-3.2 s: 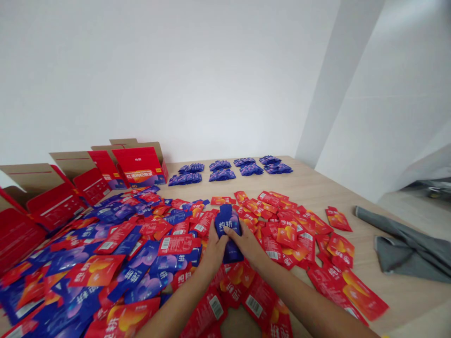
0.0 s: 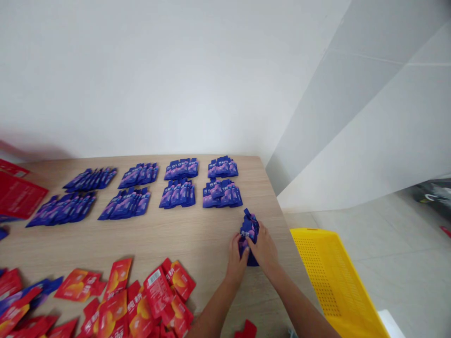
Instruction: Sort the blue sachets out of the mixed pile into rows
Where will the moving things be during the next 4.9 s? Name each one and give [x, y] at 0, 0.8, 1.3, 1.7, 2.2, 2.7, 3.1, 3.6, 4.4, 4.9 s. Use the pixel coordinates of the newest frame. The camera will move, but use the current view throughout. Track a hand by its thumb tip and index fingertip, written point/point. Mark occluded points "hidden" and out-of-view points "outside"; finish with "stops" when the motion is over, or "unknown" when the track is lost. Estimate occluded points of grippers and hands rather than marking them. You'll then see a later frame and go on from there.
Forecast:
stack of blue sachets: [249, 236] [262, 227] [254, 172] [253, 168] stops
left hand: [247, 250]/[241, 235] [257, 249]/[257, 224] [255, 184]/[251, 172] [253, 179]/[247, 165] [248, 179]/[247, 165] [245, 180]/[245, 165] [246, 180]/[246, 165] [247, 179]/[241, 165] stops
right hand: [249, 236]/[257, 222] [267, 226]/[268, 222] [259, 169]/[260, 169] [261, 171]/[264, 166] [260, 180]/[262, 167] [261, 180]/[267, 168] [259, 179]/[264, 167] stops

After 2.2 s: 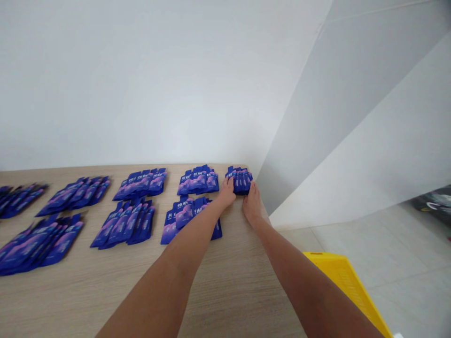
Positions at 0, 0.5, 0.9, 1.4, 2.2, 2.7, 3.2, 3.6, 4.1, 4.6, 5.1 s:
left hand: [233, 196]/[233, 177] [230, 198]/[230, 178] [231, 197]/[231, 178] [232, 196]/[226, 178] [231, 196]/[224, 177] [234, 195]/[225, 178] [236, 189]/[227, 177] [236, 192]/[226, 175] [231, 194]/[223, 177] [230, 195]/[222, 179] [237, 258]/[242, 226]

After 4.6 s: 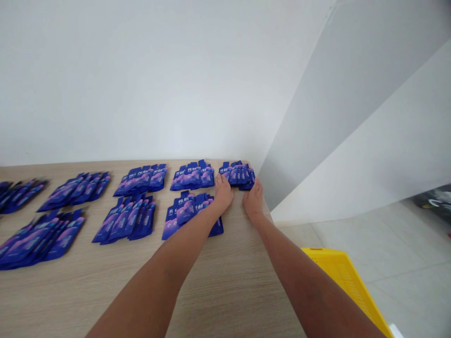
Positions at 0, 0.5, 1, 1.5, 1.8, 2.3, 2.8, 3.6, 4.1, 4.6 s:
left hand: [231, 191]/[223, 175] [239, 254]/[244, 222] unknown
right hand: [250, 192]/[255, 177] [251, 193]/[257, 178] [250, 231]/[257, 215] [213, 265]/[221, 240] [218, 255]/[232, 234] [220, 259]/[230, 238] [220, 260]/[228, 240] [220, 260]/[228, 239] [215, 264]/[229, 238] unknown

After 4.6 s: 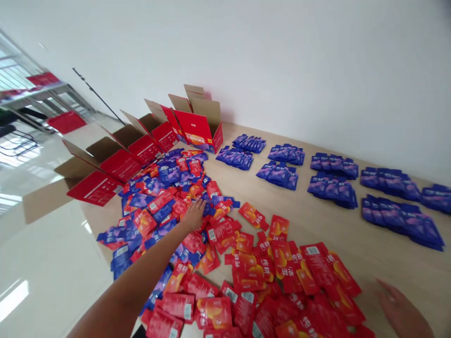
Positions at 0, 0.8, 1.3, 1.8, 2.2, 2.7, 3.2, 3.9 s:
blue sachet: [206, 208] [191, 207] [215, 250] [258, 329] hidden hidden hidden hidden
blue sachet: [228, 202] [226, 199] [263, 248] [277, 296] hidden hidden hidden hidden
bunch of blue sachets: hidden hidden hidden hidden [229, 300] outside outside [224, 299]
left hand: [202, 215]/[206, 202] [192, 209]/[196, 204] [216, 240]/[217, 247] [266, 316]/[273, 325] [231, 318]/[240, 303] [152, 324]/[166, 299] [181, 325]/[194, 318] [187, 250]/[194, 243]

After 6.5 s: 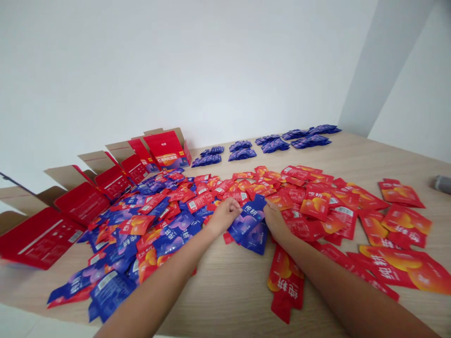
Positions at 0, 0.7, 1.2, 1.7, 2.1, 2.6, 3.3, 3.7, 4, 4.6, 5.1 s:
bunch of blue sachets: [254, 228] [252, 229] [253, 228] [257, 234] [259, 234] [258, 237] [253, 230] [253, 228] [255, 232] [252, 230] [251, 230]
blue sachet: [185, 223] [185, 223] [185, 225] [252, 216] [248, 221] [248, 221] hidden hidden hidden hidden hidden
blue sachet: hidden hidden hidden [173, 244] [173, 244] [173, 244] [177, 240] [220, 219] [247, 221] hidden hidden
left hand: [239, 209]/[236, 209] [190, 221]/[186, 212] [181, 225]/[190, 216] [245, 225]/[266, 224] [251, 224]/[253, 232] [253, 233]/[258, 239] [185, 237]/[185, 229] [226, 205]/[215, 205] [252, 210]/[245, 208] [196, 221]/[189, 217] [197, 210]/[191, 207]
right hand: [259, 199]/[259, 208] [256, 200]/[261, 210] [256, 200]/[258, 209] [256, 200]/[257, 209] [256, 199]/[258, 209] [251, 204]/[256, 211] [259, 198]/[262, 208] [258, 198]/[262, 209] [259, 196]/[258, 205] [257, 199]/[261, 208] [258, 199]/[262, 209]

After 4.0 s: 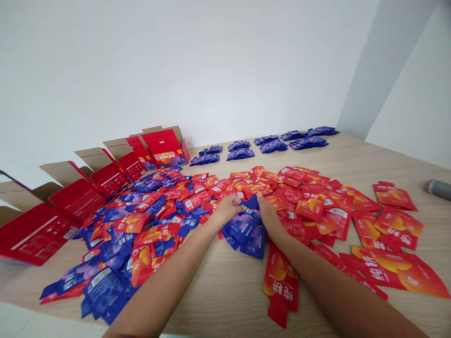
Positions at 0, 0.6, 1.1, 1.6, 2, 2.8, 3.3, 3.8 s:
bunch of blue sachets: [250, 232] [247, 230] [246, 229] [248, 232] [246, 239] [244, 235] [242, 233] [244, 239]
blue sachet: [190, 223] [188, 221] [185, 221] [227, 219] [241, 229] hidden hidden hidden
blue sachet: hidden hidden hidden hidden [193, 218] [193, 221] [190, 212] [240, 224]
left hand: [248, 209]/[241, 208] [192, 220]/[185, 215] [193, 208]/[187, 205] [238, 191]/[240, 184] [249, 192]/[251, 194] [194, 229]/[194, 218] [187, 204]/[190, 199] [250, 200]/[249, 202]
right hand: [256, 196]/[254, 205] [254, 199]/[258, 208] [254, 199]/[258, 209] [254, 199]/[254, 208] [249, 200]/[248, 205] [251, 204]/[251, 207] stops

